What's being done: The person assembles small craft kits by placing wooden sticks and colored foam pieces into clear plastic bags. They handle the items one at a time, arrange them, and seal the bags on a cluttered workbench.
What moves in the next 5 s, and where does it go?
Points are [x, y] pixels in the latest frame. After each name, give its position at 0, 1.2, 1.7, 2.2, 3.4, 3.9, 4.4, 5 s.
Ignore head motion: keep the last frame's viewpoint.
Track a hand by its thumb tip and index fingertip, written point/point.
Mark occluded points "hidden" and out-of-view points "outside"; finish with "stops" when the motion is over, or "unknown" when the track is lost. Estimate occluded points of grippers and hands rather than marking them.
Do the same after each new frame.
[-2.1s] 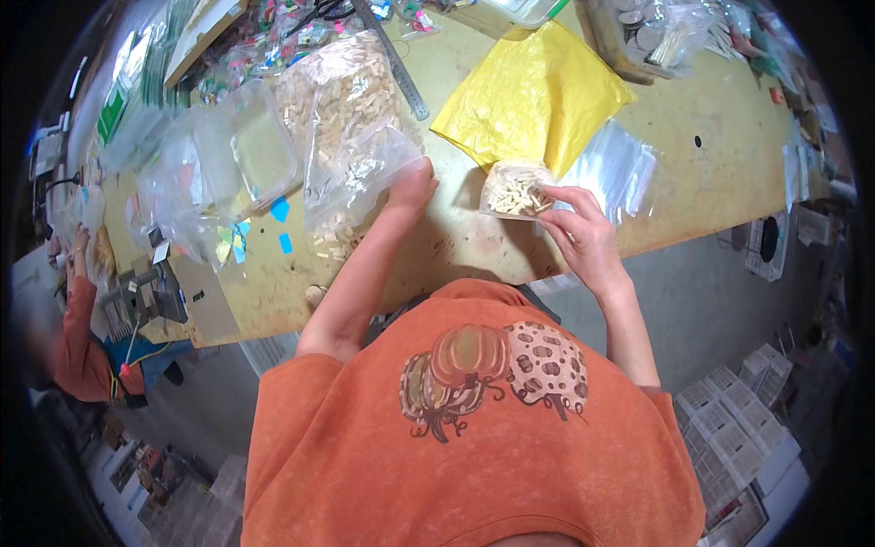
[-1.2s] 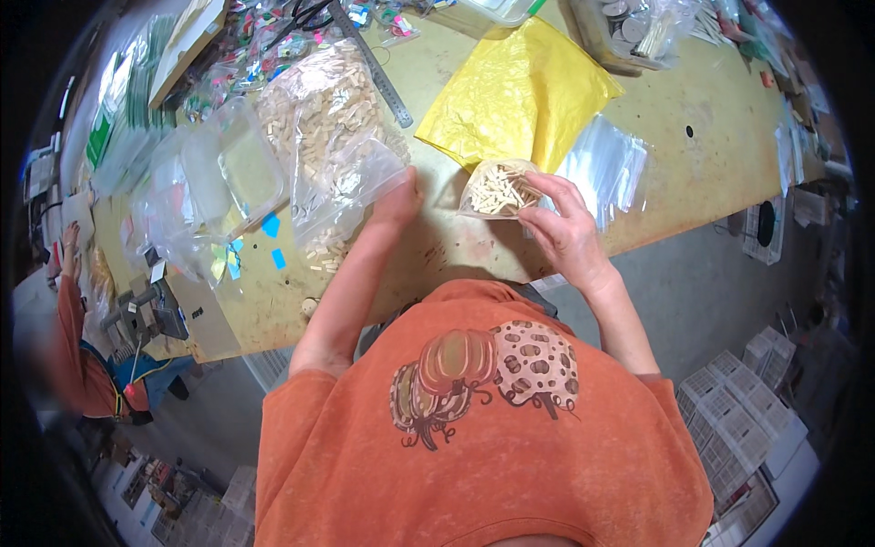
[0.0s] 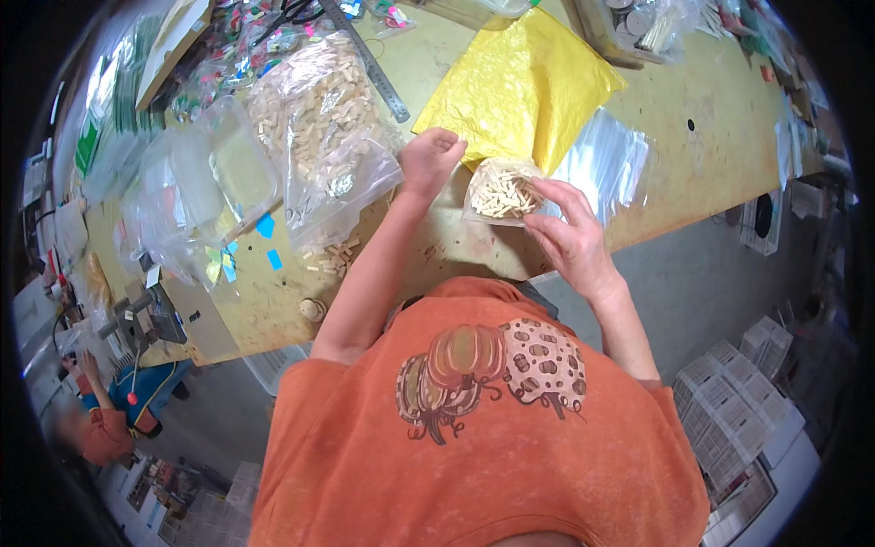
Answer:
small zip bag of wooden sticks: [502, 191] [507, 193] [501, 194] [497, 191] [471, 189] [469, 184] [430, 186] [425, 193]
left hand: [463, 146]/[459, 142] [468, 199]/[463, 192] [403, 206]/[393, 206] [490, 216]/[470, 180] [419, 170]/[435, 176] [416, 167]/[432, 174] [498, 187]/[490, 176] [492, 186]/[486, 185]
right hand: [535, 228]/[538, 218] [533, 229]/[534, 220] [532, 229]/[535, 221] [527, 230]/[527, 219] [523, 179]/[518, 171] [524, 168]/[521, 165] [507, 175]/[502, 169] [509, 180]/[504, 174]

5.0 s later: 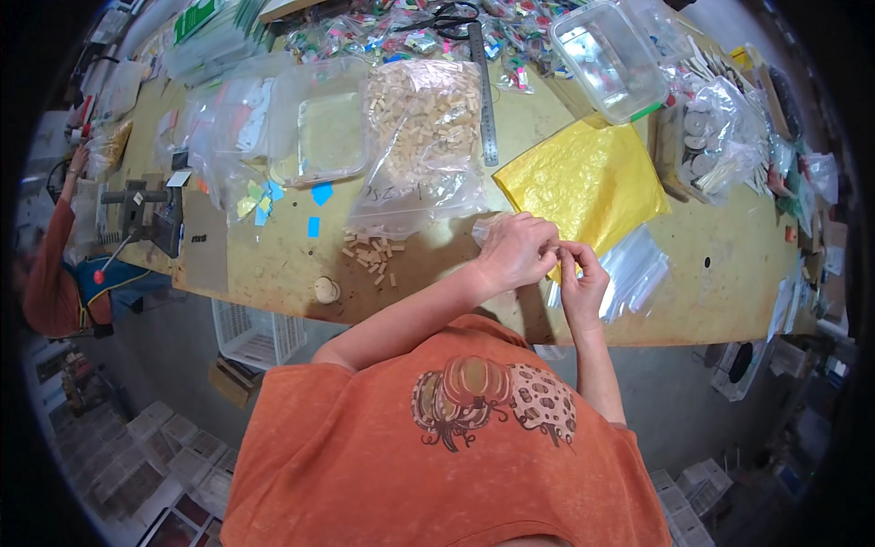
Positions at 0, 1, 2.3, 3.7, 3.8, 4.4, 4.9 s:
small zip bag of wooden sticks: [489, 232] [535, 254] [558, 89] stops
large labeled bag of wooden pieces: [421, 141] [421, 141] [395, 69] [457, 97] [462, 104] [469, 127] [474, 141]
left hand: [551, 250]/[546, 246] [469, 256]/[465, 255] outside [454, 51]/[467, 46] [469, 56]/[482, 50] [504, 130]/[509, 128] [475, 80]/[481, 70]
right hand: [563, 250]/[562, 244] [592, 251]/[591, 247] [605, 177]/[602, 168] [484, 123]/[484, 101] [478, 134]/[477, 110] [496, 186]/[488, 176] [503, 220]/[494, 239]

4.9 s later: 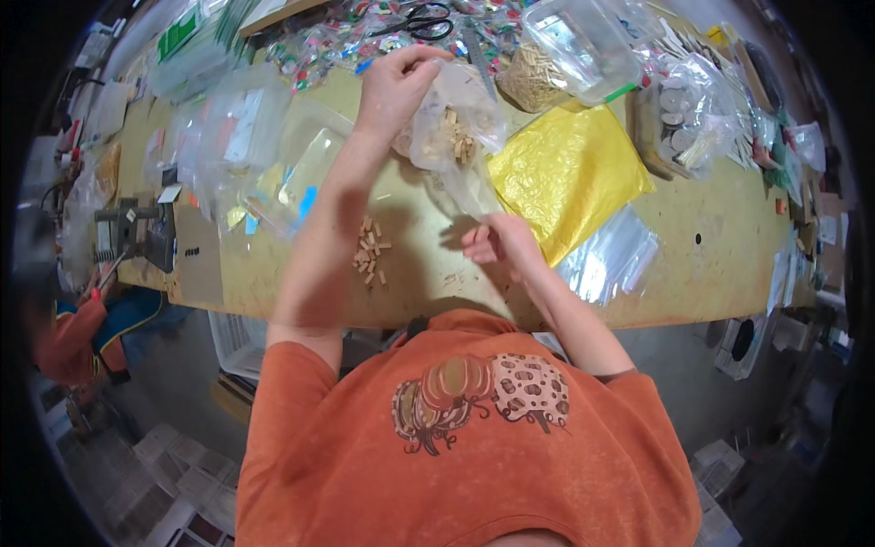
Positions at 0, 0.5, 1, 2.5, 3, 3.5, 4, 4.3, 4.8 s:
left hand: [444, 73]/[450, 63] [363, 263]/[359, 241] [360, 238]/[354, 216] [500, 45]/[501, 62] [538, 52]/[533, 60] [539, 55]/[545, 59] [545, 58]/[541, 63] [541, 56]/[543, 64] [536, 58]/[537, 64]
right hand: [484, 208]/[477, 227] [438, 260]/[430, 254] [398, 237]/[399, 235] [544, 86]/[542, 77] [577, 74]/[570, 70] [556, 60]/[556, 64] [547, 66]/[546, 71] [549, 63]/[549, 68] [574, 42]/[569, 42]

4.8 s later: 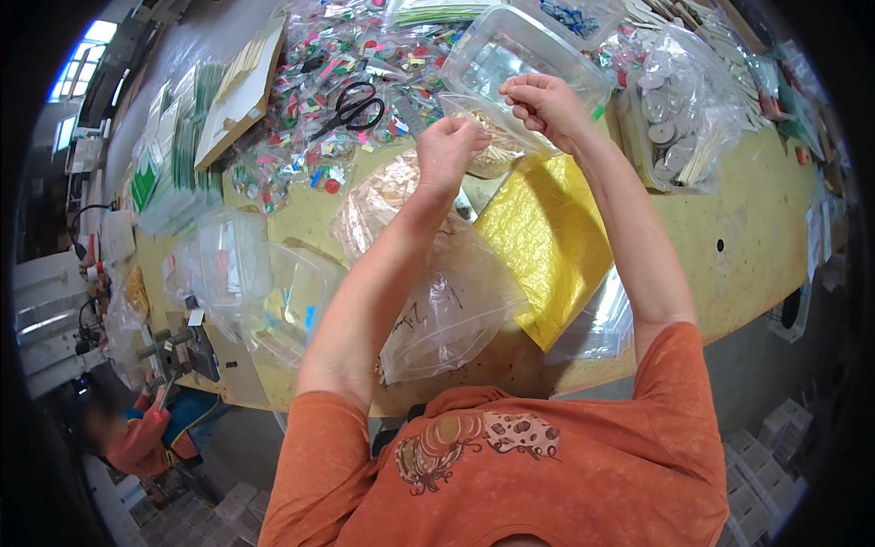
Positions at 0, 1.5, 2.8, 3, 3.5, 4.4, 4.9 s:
pile of short wooden pieces: [369, 357] [369, 357] [380, 335] [390, 374] [371, 371] stops
left hand: [473, 123]/[478, 128] [386, 386]/[361, 371] [361, 328]/[366, 332] [366, 362]/[372, 370] [473, 327]/[472, 315] [364, 343]/[357, 324] [344, 379]/[334, 364]
right hand: [507, 90]/[502, 93] [488, 375]/[481, 369] [375, 326]/[373, 326] [383, 358]/[381, 356] [482, 276]/[464, 266] [391, 326]/[390, 319] [372, 318]/[370, 313]

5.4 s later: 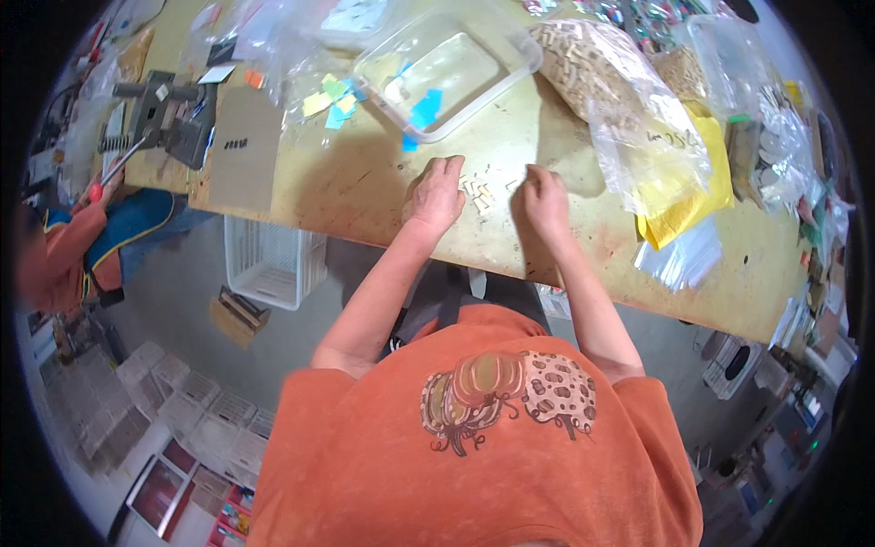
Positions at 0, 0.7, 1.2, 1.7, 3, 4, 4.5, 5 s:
empty clear plastic tub: [447, 72] [447, 72] [447, 72] [447, 72] [473, 9] outside stops
pile of short wooden pieces: [477, 194] [513, 180] [636, 261] hidden hidden hidden hidden hidden
stack of round wooden discs: [416, 214] [416, 214] [416, 214] [416, 214] [416, 214] [416, 214] [378, 201] [346, 190]
left hand: [459, 191]/[461, 161] [507, 188]/[519, 169] [477, 215]/[476, 191] [503, 214]/[504, 197] [493, 77]/[488, 64] [399, 232]/[389, 206] [382, 215]/[384, 190] [394, 120]/[398, 106]
right hand: [531, 183]/[531, 170] [519, 158]/[508, 162] [644, 231]/[635, 228] [670, 151]/[656, 136] [582, 219]/[574, 218] [497, 235]/[494, 228] [427, 223]/[423, 216] [453, 216]/[451, 212]

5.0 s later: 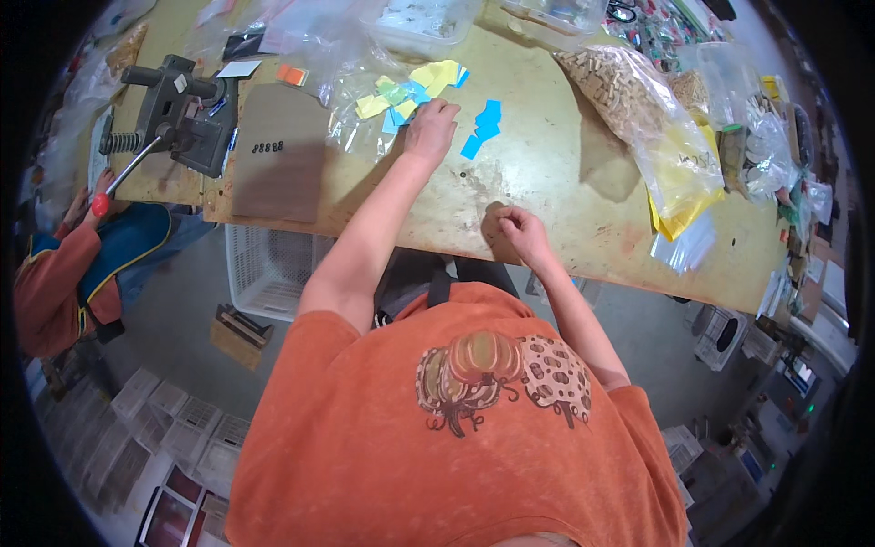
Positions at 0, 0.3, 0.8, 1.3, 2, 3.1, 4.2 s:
stack of round wooden discs: [412, 196] [395, 189] stops
clear bag with orange pieces: [314, 82] [314, 82] [314, 82] [314, 82] [316, 80] [552, 153] [568, 204]
clear bag with yellow-green pieces: [364, 115] [364, 115] [364, 115] [364, 115] [364, 115] [364, 115] [566, 121]
tiny black ring: [455, 108] hidden hidden hidden [261, 164] stops
left hand: [451, 127]/[455, 114] [461, 159]/[460, 154] [413, 161]/[411, 157] [268, 157]/[262, 154] [367, 96]/[349, 81] [338, 50]/[321, 27] [565, 179]/[578, 170]
right hand: [502, 220]/[498, 216] [515, 238]/[511, 234] [516, 233]/[509, 230] [503, 233]/[499, 228] [499, 230]/[495, 225] [574, 173]/[562, 160] [568, 236]/[560, 236]

